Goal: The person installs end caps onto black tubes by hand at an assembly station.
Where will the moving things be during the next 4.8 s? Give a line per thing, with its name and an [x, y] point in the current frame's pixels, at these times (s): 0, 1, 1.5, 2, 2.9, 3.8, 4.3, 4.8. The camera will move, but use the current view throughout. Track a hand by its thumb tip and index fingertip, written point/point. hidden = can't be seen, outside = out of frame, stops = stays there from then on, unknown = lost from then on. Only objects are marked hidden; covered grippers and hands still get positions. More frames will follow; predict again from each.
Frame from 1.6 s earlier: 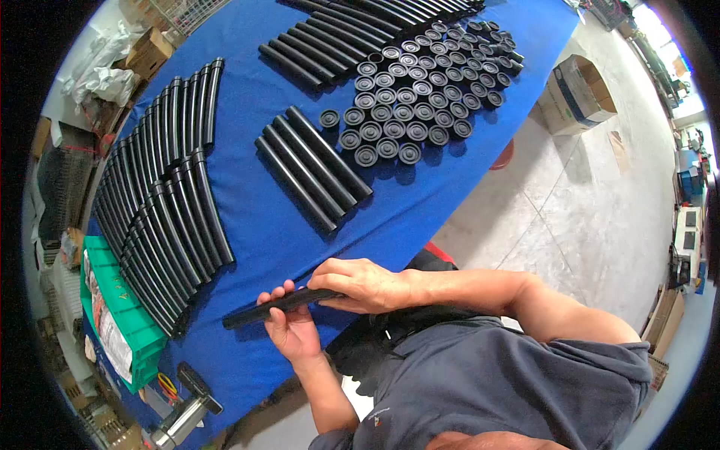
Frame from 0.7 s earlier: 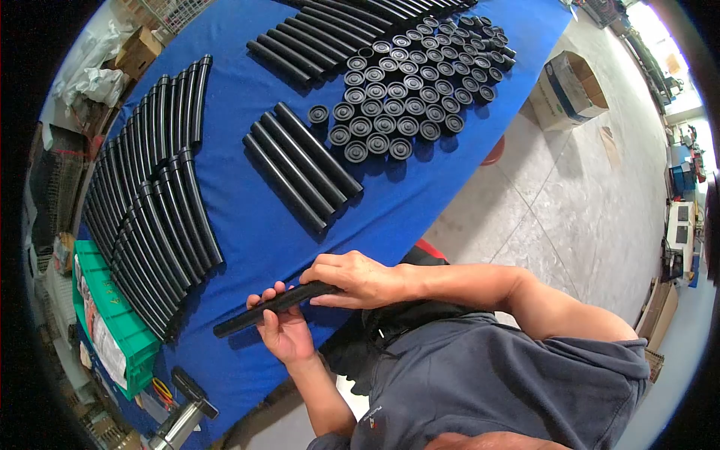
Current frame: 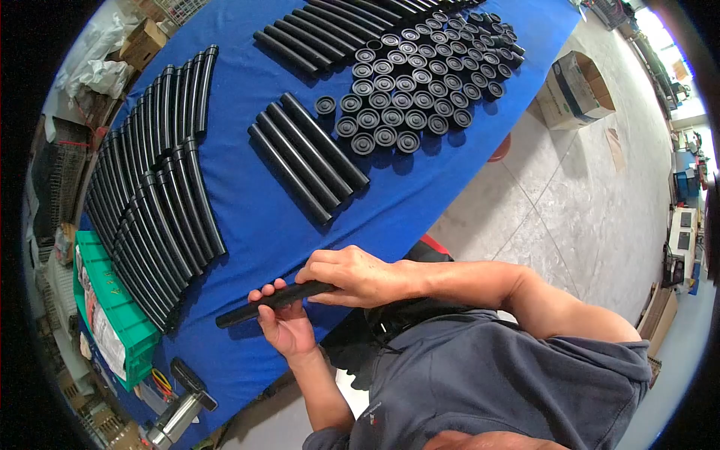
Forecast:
left hand: [261, 312]/[255, 295] [272, 309]/[259, 291] [270, 309]/[257, 287] [277, 310]/[262, 292] [272, 311]/[260, 291] stops

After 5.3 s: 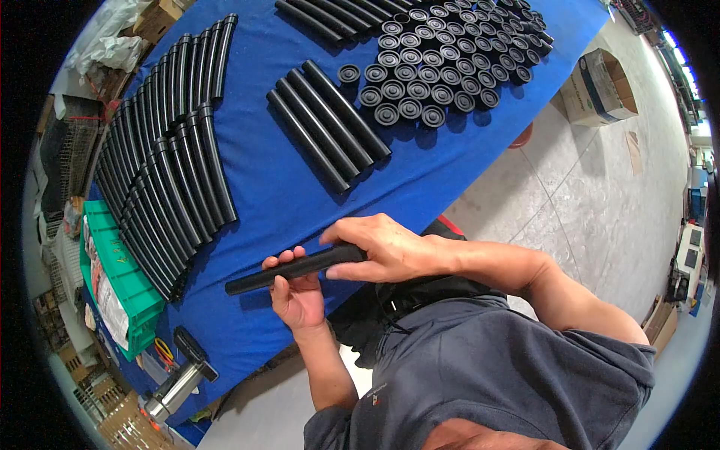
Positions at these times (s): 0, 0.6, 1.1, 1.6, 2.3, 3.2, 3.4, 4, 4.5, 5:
black tube with end cap: [295, 269] [290, 268] [254, 273] [240, 277] [241, 277] [240, 273] [240, 273] [242, 272] [239, 275] [238, 276]
left hand: [278, 280]/[270, 259] [275, 278]/[268, 252] [244, 285]/[247, 265] [234, 293]/[225, 274] [238, 285]/[229, 267] stops
right hand: [343, 273]/[329, 245] [337, 269]/[330, 243] [286, 268]/[282, 247] [281, 263]/[271, 249] [284, 259]/[277, 241] [277, 264]/[265, 244] [281, 260]/[269, 243] [281, 261]/[264, 242] [273, 260]/[271, 243] [269, 260]/[259, 238]

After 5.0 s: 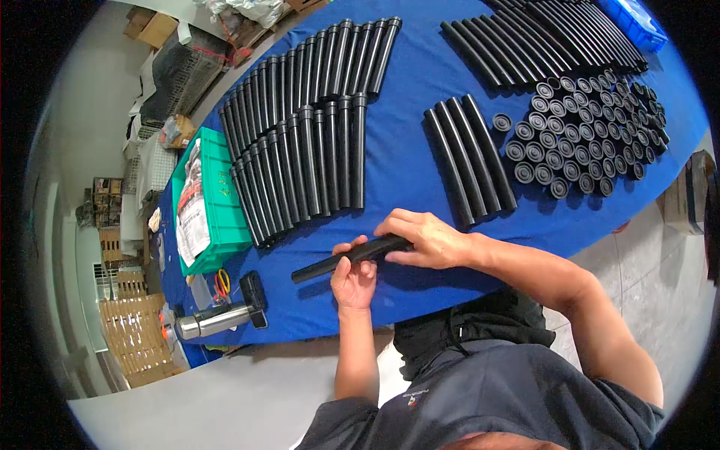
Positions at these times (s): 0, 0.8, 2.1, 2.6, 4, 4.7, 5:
left hand: [340, 261]/[343, 244] [347, 258]/[347, 243] [342, 258]/[345, 240] [343, 276]/[330, 266] [284, 82]/[271, 81] [303, 68]/[285, 68] [425, 89]/[415, 77]
right hand: [388, 257]/[386, 235] [387, 254]/[383, 233] [392, 253]/[387, 234] [390, 248]/[388, 241] [386, 264]/[372, 246] [390, 272]/[382, 263] [390, 278]/[385, 270]

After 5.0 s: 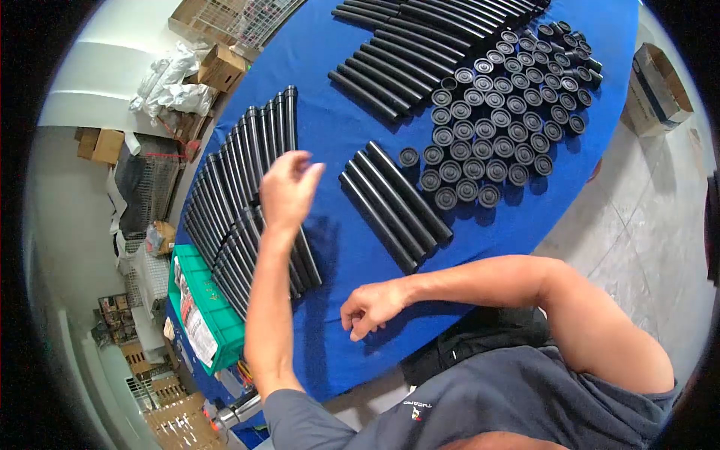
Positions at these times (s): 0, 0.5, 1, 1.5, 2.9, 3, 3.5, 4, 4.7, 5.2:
black tube: [377, 223] [377, 223] [377, 223] [377, 223] [346, 322] [349, 323] [348, 321] [349, 317] [338, 323] [344, 328]
round black end cap: [408, 157] [411, 156] [324, 211] stops
left hand: [319, 167]/[308, 157] [413, 166]/[416, 135] [331, 213]/[310, 188] [370, 233]/[377, 218] [330, 329]/[330, 323] [336, 330]/[337, 324] [350, 331]/[335, 321] [356, 332]/[338, 320] [343, 338]/[341, 339] [350, 336]/[336, 325]
right hand: [355, 341]/[354, 332] [359, 340]/[359, 331] [362, 345]/[360, 333] [373, 349]/[375, 337] [355, 337]/[325, 317] [359, 338]/[333, 324] [359, 333]/[343, 321] [357, 336]/[341, 316] [361, 321]/[345, 315] [359, 335]/[329, 330]

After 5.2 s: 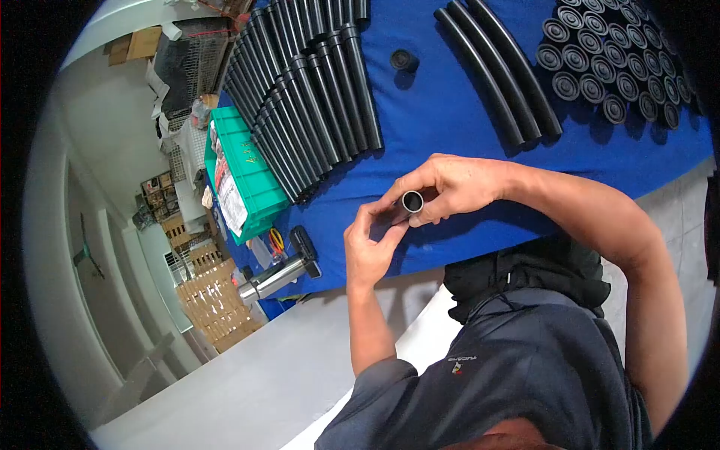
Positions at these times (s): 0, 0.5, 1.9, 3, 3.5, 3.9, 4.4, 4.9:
black tube: [399, 211] [398, 212] [406, 203] [371, 212] [351, 215] [352, 207] stops
round black end cap: [404, 61] [404, 61] [424, 85] [423, 99] [417, 112] [395, 167] [400, 169] [394, 174]
left hand: [403, 222]/[390, 204] [394, 227]/[390, 206] [433, 96]/[423, 68] [376, 206]/[387, 187] [378, 208]/[377, 186] [380, 194]/[370, 175] [390, 192]/[376, 173] [393, 189]/[380, 171]
right hand: [419, 226]/[382, 210] [416, 224]/[385, 206] [415, 188]/[409, 179] [404, 195]/[399, 159] [427, 132]/[404, 112] [401, 176]/[395, 156] [414, 182]/[401, 158] [407, 185]/[394, 159]

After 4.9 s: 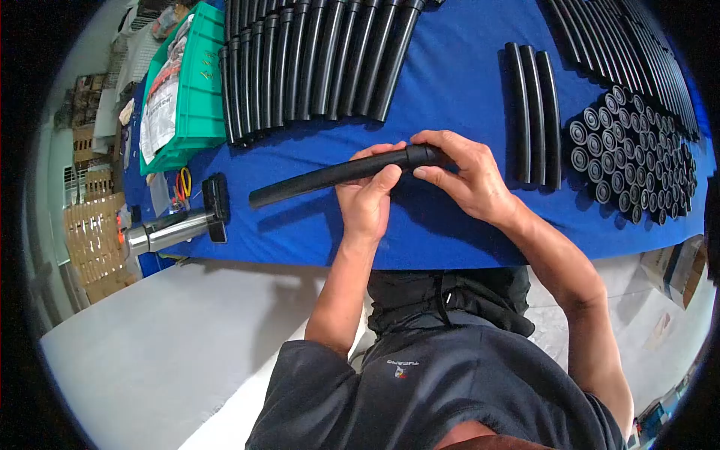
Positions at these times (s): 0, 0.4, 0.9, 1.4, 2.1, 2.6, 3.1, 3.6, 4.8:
black tube: [341, 173] [352, 174] [369, 169] [372, 169] [368, 176] [365, 179] stops
round black end cap: [423, 155] [439, 163] [450, 162] [452, 162] [456, 168] [449, 179] [444, 178] [444, 183] [446, 184]
left hand: [396, 170]/[386, 146] [391, 180]/[388, 147] [329, 182]/[331, 160] [330, 186]/[336, 163] [324, 188]/[332, 166] [328, 188]/[335, 164] [333, 189]/[335, 167] [330, 186]/[335, 165] [330, 185]/[339, 161]
right hand: [419, 173]/[418, 140] [421, 185]/[421, 158] [425, 182]/[426, 155] [424, 182]/[423, 155] [423, 185]/[421, 161] [414, 198]/[414, 168] [419, 197]/[416, 170] [417, 207]/[413, 177] [423, 211]/[410, 181]

